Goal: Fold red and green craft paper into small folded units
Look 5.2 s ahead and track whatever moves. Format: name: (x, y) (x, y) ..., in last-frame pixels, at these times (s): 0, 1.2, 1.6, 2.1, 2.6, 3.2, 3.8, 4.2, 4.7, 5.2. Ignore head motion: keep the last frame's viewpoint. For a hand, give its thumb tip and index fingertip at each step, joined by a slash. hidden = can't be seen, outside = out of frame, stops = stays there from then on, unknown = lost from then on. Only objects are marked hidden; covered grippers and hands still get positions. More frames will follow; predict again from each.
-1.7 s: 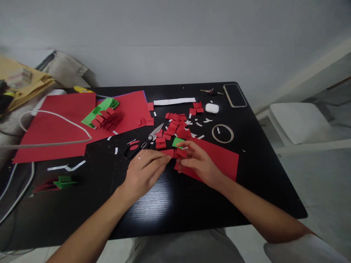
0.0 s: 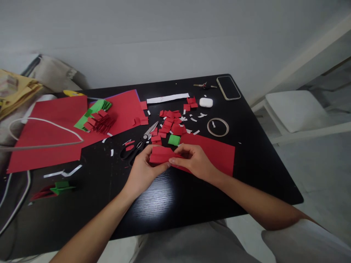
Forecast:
small red paper piece: (162, 154) (164, 155) (163, 163) (166, 165) (167, 164) (167, 163) (167, 166) (165, 162) (170, 152) (173, 157)
left hand: (172, 161)/(166, 152) (168, 162)/(169, 154) (165, 156)/(163, 156) (167, 159)/(166, 157) (161, 158)/(168, 157) (158, 161)/(167, 159) (166, 159)/(167, 162) (158, 153)/(157, 158) (167, 163)/(162, 147) (167, 158)/(164, 155)
right hand: (167, 161)/(174, 160) (170, 160)/(175, 156) (170, 159)/(170, 157) (173, 158)/(172, 156) (174, 155)/(175, 153) (172, 153)/(173, 154) (169, 160)/(171, 160) (170, 156)/(173, 157) (170, 163)/(171, 148) (168, 164)/(173, 159)

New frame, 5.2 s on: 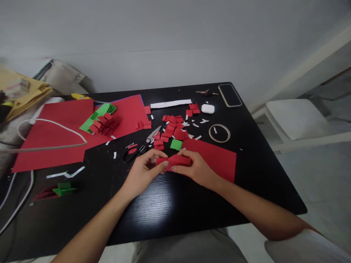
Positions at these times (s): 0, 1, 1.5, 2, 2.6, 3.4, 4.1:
small red paper piece: (175, 161) (169, 168) (169, 164) (172, 158) (171, 158) (173, 170) (172, 169)
left hand: (169, 162)/(166, 159) (166, 166)/(170, 167) (165, 161)/(166, 164) (164, 156)/(164, 160) (172, 163)/(167, 165) (165, 162)/(169, 164) (168, 163)/(168, 158)
right hand: (170, 168)/(174, 164) (173, 165)/(175, 159) (174, 158)/(179, 153) (167, 170)/(167, 159) (172, 163)/(174, 159) (178, 161)/(174, 162) (173, 162)/(173, 160)

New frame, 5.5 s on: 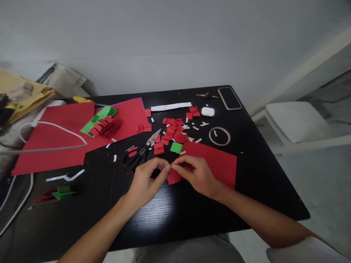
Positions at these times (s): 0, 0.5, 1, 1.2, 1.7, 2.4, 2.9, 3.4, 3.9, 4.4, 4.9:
small red paper piece: (173, 175) (172, 174) (173, 171) (172, 171) (171, 169) (172, 161) stops
left hand: (169, 167)/(169, 170) (168, 166)/(170, 168) (167, 164)/(168, 166) (167, 163)/(168, 166) (164, 160)/(165, 166) (168, 164)/(167, 161) (166, 161)/(164, 164) (170, 166)/(165, 164) (167, 164)/(165, 165) stops
right hand: (172, 166)/(171, 166) (175, 165)/(173, 165) (176, 162)/(175, 163) (175, 162)/(174, 163) (176, 163)/(174, 162) (175, 162)/(174, 159) (173, 165)/(176, 161) (173, 165)/(177, 164) stops

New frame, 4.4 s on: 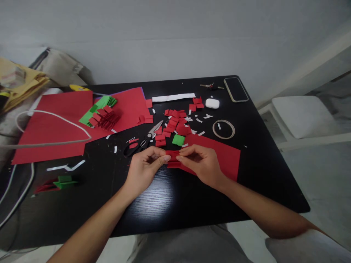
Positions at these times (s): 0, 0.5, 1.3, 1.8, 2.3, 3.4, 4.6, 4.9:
left hand: (169, 156)/(167, 158) (171, 156)/(166, 160) (171, 155)/(166, 158) (171, 156)/(166, 158) (170, 156)/(166, 158) (169, 152)/(166, 151) (174, 162)/(166, 168) (175, 161)/(167, 168)

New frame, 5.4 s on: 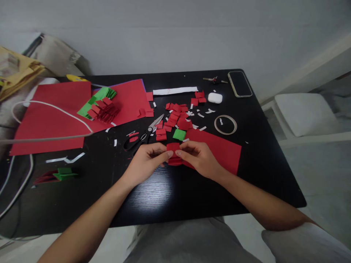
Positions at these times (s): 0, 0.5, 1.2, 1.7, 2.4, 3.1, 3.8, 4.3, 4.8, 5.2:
small red paper piece: (173, 151) (173, 149) (174, 154) (174, 154) (167, 145) (171, 146) (187, 127) (190, 124) (205, 114) (202, 117)
black-handled scissors: (146, 134) (146, 134) (146, 134) (146, 134) (146, 134) (146, 134) (145, 133) (141, 124) (161, 137) (160, 139)
left hand: (176, 155)/(169, 161) (175, 150)/(170, 158) (174, 154)/(170, 145) (174, 154)/(167, 147) (163, 142)/(162, 143) (167, 145)/(163, 148) (139, 142)/(133, 139) (139, 138)/(132, 135) (153, 150)/(150, 145) (160, 151)/(146, 151)
right hand: (174, 152)/(177, 154) (174, 152)/(177, 154) (174, 156)/(176, 153) (174, 157)/(178, 149) (174, 156)/(171, 145) (175, 152)/(175, 149) (189, 133)/(190, 131) (193, 129)/(194, 127) (206, 119)/(207, 118) (203, 122)/(204, 120)

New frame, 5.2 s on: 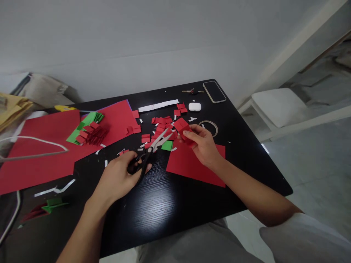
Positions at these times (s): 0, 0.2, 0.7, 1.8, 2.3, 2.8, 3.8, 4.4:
small red paper piece: (182, 127) (180, 129) (174, 136) (174, 136) (174, 137) (173, 138) (173, 140) (171, 149)
black-handled scissors: (148, 153) (152, 157) (155, 158) (154, 158) (155, 159) (155, 158) (156, 158) (145, 147)
left hand: (150, 164)/(137, 166) (151, 169)/(139, 174) (152, 169)/(140, 174) (149, 167)/(140, 175) (152, 168)/(142, 175) (151, 167)/(141, 175) (153, 167)/(142, 175) (153, 160)/(145, 167)
right hand: (183, 131)/(185, 129) (181, 134)/(182, 132) (176, 141)/(176, 138) (175, 142)/(176, 139) (175, 142)/(175, 139) (175, 143)/(175, 140) (173, 145)/(174, 143) (176, 154)/(169, 142)

